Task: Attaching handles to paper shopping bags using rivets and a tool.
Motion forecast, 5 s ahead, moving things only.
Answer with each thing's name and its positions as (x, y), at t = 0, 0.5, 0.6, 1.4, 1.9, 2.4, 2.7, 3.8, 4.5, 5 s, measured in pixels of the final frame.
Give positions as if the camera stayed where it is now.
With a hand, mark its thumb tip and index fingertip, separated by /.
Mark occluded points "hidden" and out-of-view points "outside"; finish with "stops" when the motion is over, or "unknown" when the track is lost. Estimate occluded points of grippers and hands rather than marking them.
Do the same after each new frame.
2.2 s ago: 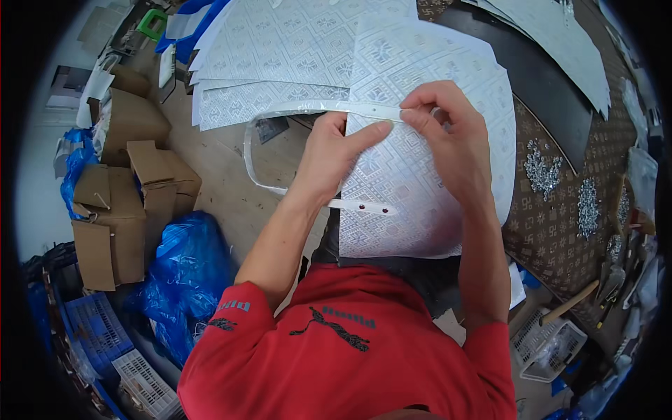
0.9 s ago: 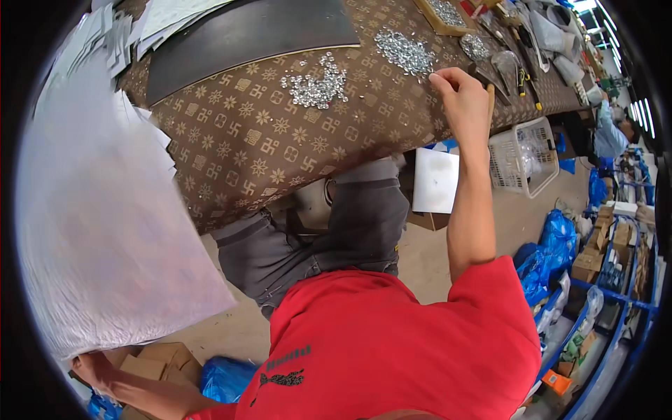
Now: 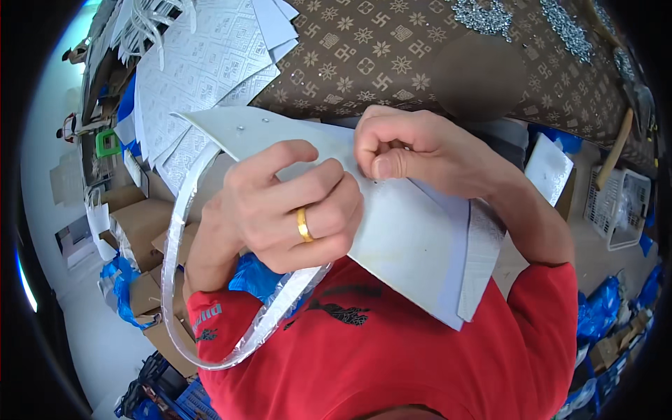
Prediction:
white patterned bag panel with strap handle: (373, 215) (379, 216) (396, 222) (322, 97) (270, 88) (287, 79) (253, 55) hidden hidden hidden
white patterned bag panel with strap handle: (200, 58) (200, 58) (200, 58) (200, 58) (200, 58) (200, 58) (200, 58) (211, 62) (336, 233) (418, 175)
left hand: (334, 205)/(346, 200) (344, 223)/(341, 221) (313, 218)/(312, 215) (267, 121)/(253, 104) (261, 128)/(240, 111) (280, 132)/(256, 112) (214, 120)/(208, 97) (146, 87)/(134, 71) (186, 251)/(175, 250) (351, 127)/(350, 112)
right hand: (370, 171)/(382, 170) (382, 174)/(388, 167) (419, 136)/(416, 129) (508, 10)/(504, 13) (283, 102)/(270, 91) (291, 107)/(276, 87) outside (502, 22)/(501, 16) outside (378, 109)/(381, 107)

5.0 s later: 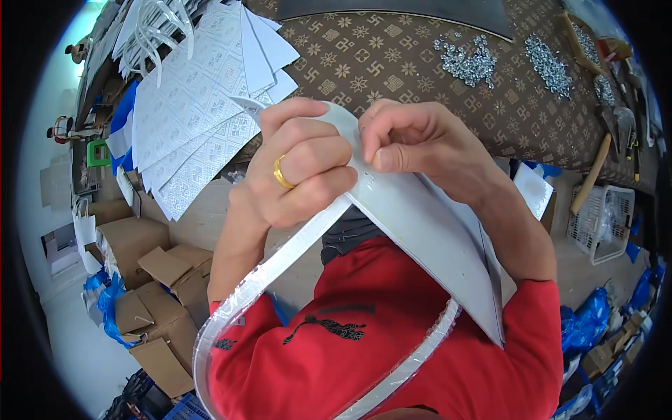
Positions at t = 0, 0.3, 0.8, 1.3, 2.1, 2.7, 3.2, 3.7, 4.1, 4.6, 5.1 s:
white patterned bag panel with strap handle: (404, 215) (418, 216) (408, 218) (404, 213) (404, 215) (388, 217) (300, 88) (349, 111) (358, 117) (353, 127) (360, 125)
left hand: (349, 178)/(349, 167) (349, 179)/(348, 164) (342, 188)/(362, 160) (347, 159)/(358, 155) (349, 171)/(356, 162) (258, 215)/(250, 209) (235, 158)/(219, 136) (302, 149)/(284, 135) (310, 153)/(289, 138) (292, 165)/(276, 143) (296, 162)/(279, 144)
right hand: (373, 164)/(375, 161) (375, 174)/(376, 168) (478, 46)/(477, 42) (486, 47)/(488, 43) (381, 153)/(384, 154) (498, 86)/(505, 83) (504, 72)/(506, 70) (328, 137)/(321, 131) (322, 133)/(315, 115) (510, 71)/(509, 63) (516, 60)/(513, 57)

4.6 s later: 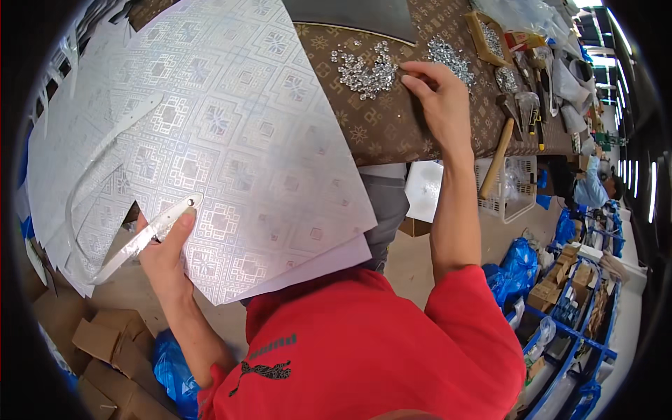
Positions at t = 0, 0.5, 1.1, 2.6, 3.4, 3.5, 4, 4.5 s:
white patterned bag panel with strap handle: (242, 152) (247, 150) (212, 172) (256, 155) (241, 143) (234, 148) (240, 160) (236, 160)
black and yellow cutting pliers: (533, 118) hidden hidden hidden hidden hidden (561, 165) (232, 223)
left hand: (188, 214)/(166, 189) (192, 210)/(170, 190) (201, 215)/(187, 210) (167, 211)/(180, 210) (158, 211)/(178, 198) (158, 213)/(188, 200) (170, 206)/(201, 201) (172, 211)/(197, 191)
right hand: (412, 75)/(411, 67) (422, 66)/(419, 63) (197, 217)/(193, 210) (449, 113)/(450, 102) (527, 108)/(526, 107) (534, 111)/(533, 113) (586, 160)/(571, 129) (286, 232)/(252, 183)

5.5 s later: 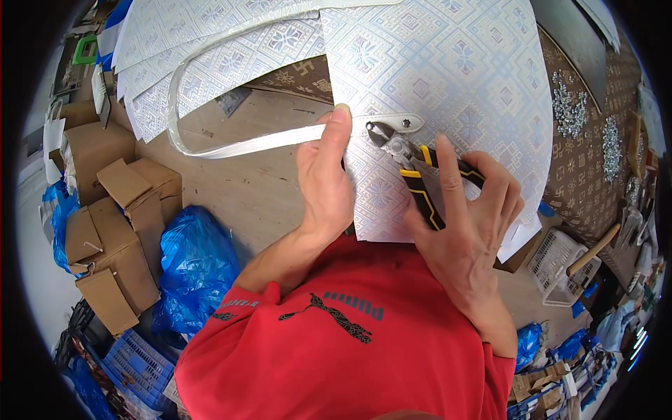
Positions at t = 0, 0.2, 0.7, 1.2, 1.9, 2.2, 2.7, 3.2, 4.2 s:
white patterned bag panel with strap handle: (441, 105) (436, 103) (435, 107) (444, 109) (444, 105) (438, 110) (438, 93) (440, 114) (411, 86)
black and yellow cutting pliers: (414, 165) (409, 164) (407, 166) (397, 157) (448, 172) (552, 229) (619, 250) hidden hidden
left hand: (334, 110)/(365, 118) (337, 110)/(364, 122) (336, 118)/(362, 128) (348, 117)/(373, 119) (344, 104)/(367, 93) (351, 103)/(352, 97) (351, 107)/(350, 99) (388, 144)/(370, 109) (341, 109)/(330, 83)
right hand: (430, 202)/(443, 144) (413, 204)/(433, 146) (420, 204)/(437, 143) (404, 191)/(425, 142) (447, 210)/(477, 164) (521, 229)/(561, 206) (617, 241)/(618, 252) (588, 198)/(590, 183) (478, 277)/(483, 265)

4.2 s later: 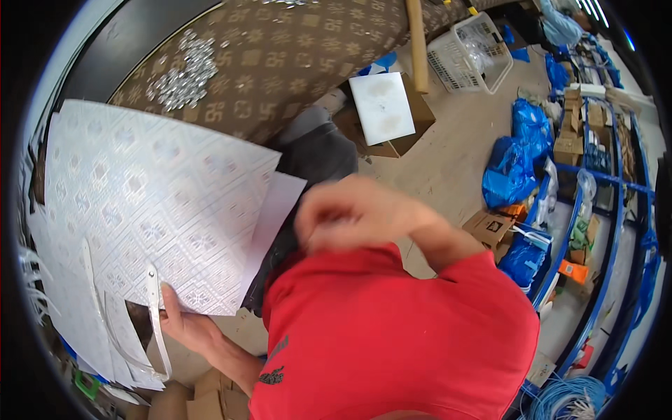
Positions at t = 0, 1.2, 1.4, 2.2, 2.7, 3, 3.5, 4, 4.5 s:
white patterned bag panel with strap handle: (168, 210) (155, 216) (160, 220) (141, 260) (154, 243) (146, 237) (133, 243) (200, 365) (216, 329)
left hand: (163, 284)/(152, 272) (169, 297)/(153, 289) (170, 289)/(159, 281) (172, 294)/(162, 291) (157, 323)/(154, 316) (138, 350)/(137, 347) (87, 280)/(84, 287) (150, 406)/(136, 390) (218, 339)/(204, 343)
right hand: (324, 246)/(315, 233) (235, 39)/(234, 31) (239, 27)/(239, 24) (165, 286)/(152, 292) (152, 178)/(140, 174) (198, 67)/(193, 61) (201, 35)/(206, 29) (196, 103)/(183, 103) (215, 320)/(212, 314)

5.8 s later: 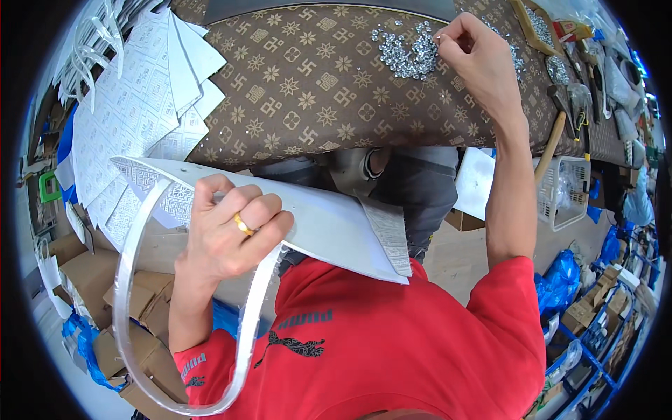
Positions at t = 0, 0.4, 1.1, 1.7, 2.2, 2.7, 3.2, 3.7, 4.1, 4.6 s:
white patterned bag panel with strap handle: (289, 215) (299, 242) (319, 265) (317, 273) (103, 90) (271, 140) (259, 130) (263, 133) (253, 136) (256, 128)
left hand: (276, 232)/(282, 216) (282, 244)/(287, 240) (280, 273)/(297, 272) (290, 300)/(306, 303) unknown
right hand: (444, 41)/(446, 41) (338, 202)/(336, 194) (327, 255)/(327, 249) (322, 266)/(306, 253) (427, 56)/(428, 45) (449, 47)/(450, 45) (468, 63)/(469, 49) (449, 56)/(454, 53) (456, 52)/(460, 46) (302, 104)/(291, 98)

